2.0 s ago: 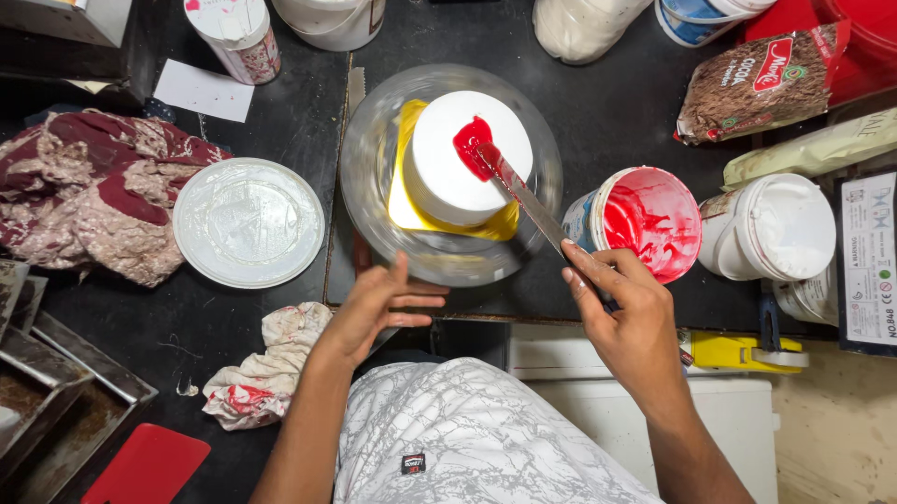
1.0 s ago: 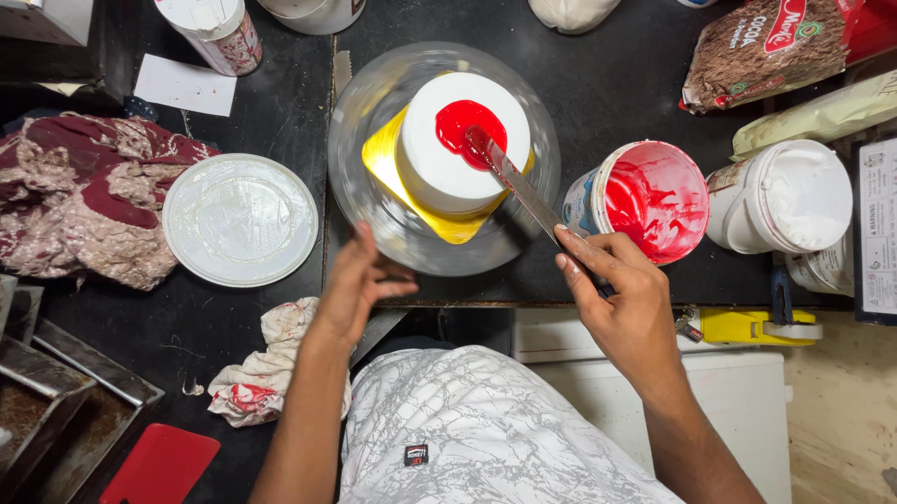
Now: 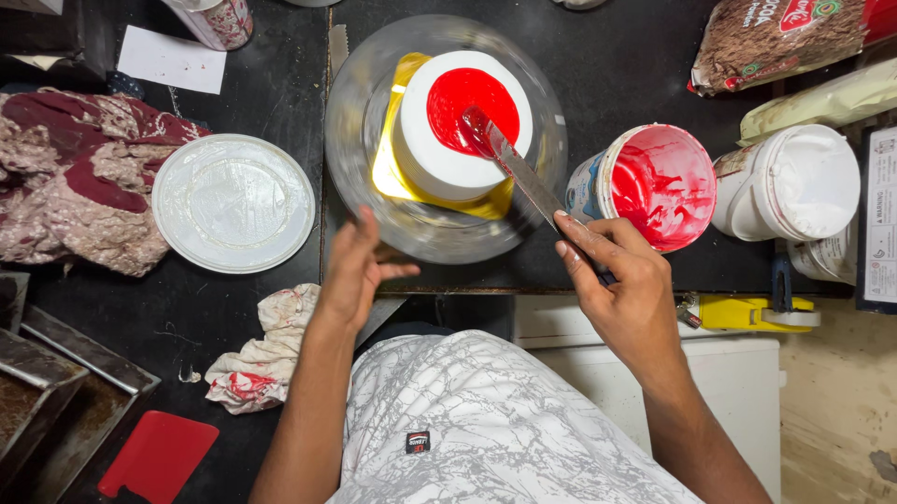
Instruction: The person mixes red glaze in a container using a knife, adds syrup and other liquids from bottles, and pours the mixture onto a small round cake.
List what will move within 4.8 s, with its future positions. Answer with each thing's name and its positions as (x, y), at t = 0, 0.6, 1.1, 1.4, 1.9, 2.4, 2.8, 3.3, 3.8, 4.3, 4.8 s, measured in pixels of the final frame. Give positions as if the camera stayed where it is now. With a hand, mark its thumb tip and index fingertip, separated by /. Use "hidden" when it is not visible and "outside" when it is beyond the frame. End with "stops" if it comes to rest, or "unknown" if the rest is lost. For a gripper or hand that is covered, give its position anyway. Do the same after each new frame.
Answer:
left hand: (360, 209)/(391, 212) (371, 225)/(410, 230) (379, 240)/(423, 230) (339, 211)/(384, 207) (342, 207)/(375, 196) (386, 230)/(419, 234) (368, 246)/(408, 223) (336, 224)/(392, 212) (336, 224)/(388, 216) (339, 221)/(383, 210) (360, 227)/(401, 222)

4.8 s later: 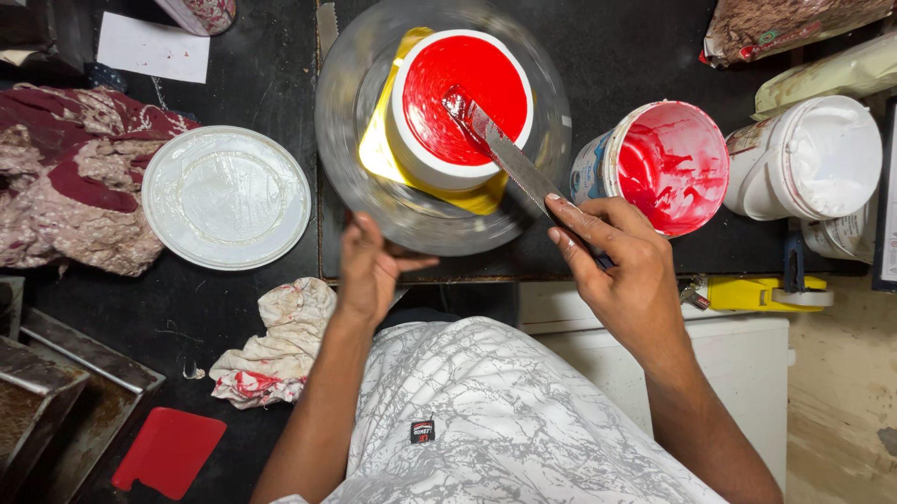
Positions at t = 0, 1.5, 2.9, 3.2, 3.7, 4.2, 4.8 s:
palette knife with blue handle: (537, 183) (655, 306) (691, 273) (641, 263) (713, 222) (667, 184) (659, 206)
round metal cake turntable: (443, 129) (399, 126) stops
small round white and red cake on gold board: (460, 109) (402, 104) stops
left hand: (356, 213)/(401, 204) (551, 307)/(543, 281) (449, 346)/(453, 317) (439, 359)/(445, 319) (207, 146)/(143, 132) (265, 156)/(187, 128) (214, 104)/(252, 99)
right hand: (554, 234)/(554, 195) (725, 438)/(740, 397) (682, 393)/(702, 351) (635, 354)/(641, 317) (714, 338)/(722, 296) (686, 245)/(683, 213) (552, 309)/(555, 286)

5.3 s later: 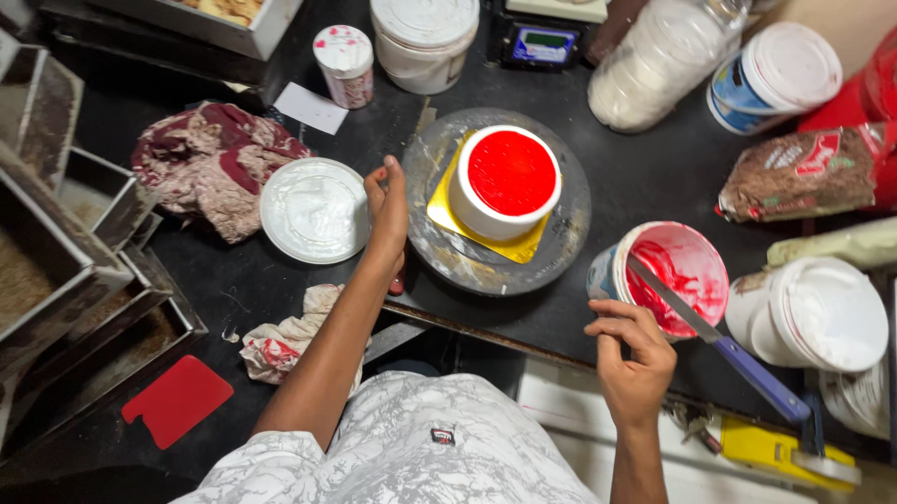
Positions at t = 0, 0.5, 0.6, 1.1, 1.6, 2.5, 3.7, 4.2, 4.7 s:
white plastic tub of chocolate shavings: (423, 45) (423, 45) (423, 45) (460, 60) (475, 60) (565, 33) (584, 128) (553, 115) (553, 115)
small white round tub lid: (425, 13) (425, 13) (425, 13) (458, 9) (642, 101) (635, 179) stops
left hand: (387, 159)/(388, 172) (367, 126)/(355, 124) (369, 108)/(358, 104) (405, 32)/(410, 41) (445, 59)/(432, 65) (534, 26)/outside (596, 77)/(588, 83) (551, 65)/(521, 57) (611, 283)/(578, 239)
right hand: (607, 328)/(593, 320) (443, 34)/(439, 12) (421, 34)/(407, 8) (454, 37)/(453, 18) (710, 103)/(703, 104) (568, 28)/(571, 7) (618, 86)/(613, 84) (595, 84)/(590, 83) (762, 199)/(763, 197)

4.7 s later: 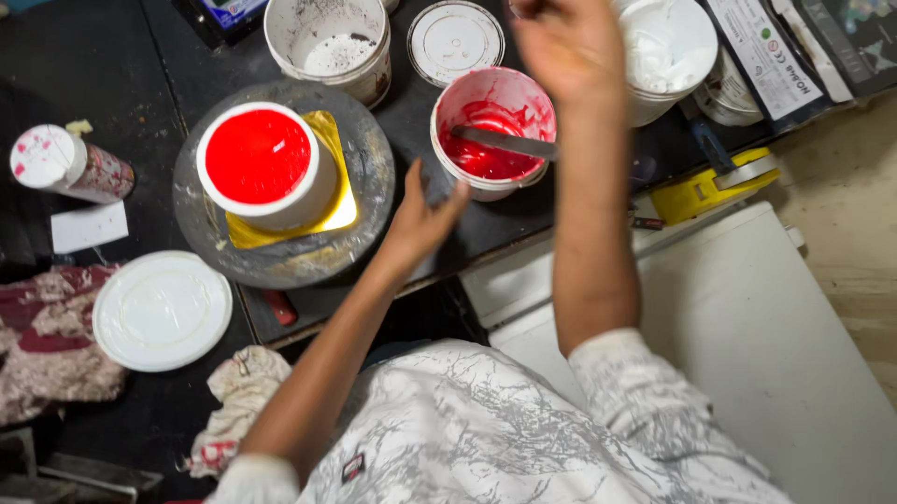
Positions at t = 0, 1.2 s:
round metal cake turntable: (285, 185) (258, 197)
small round white and red cake on gold board: (266, 167) (229, 186)
left hand: (470, 175)/(419, 150) (246, 295)/(293, 269)
right hand: outside (603, 129)/(615, 100)

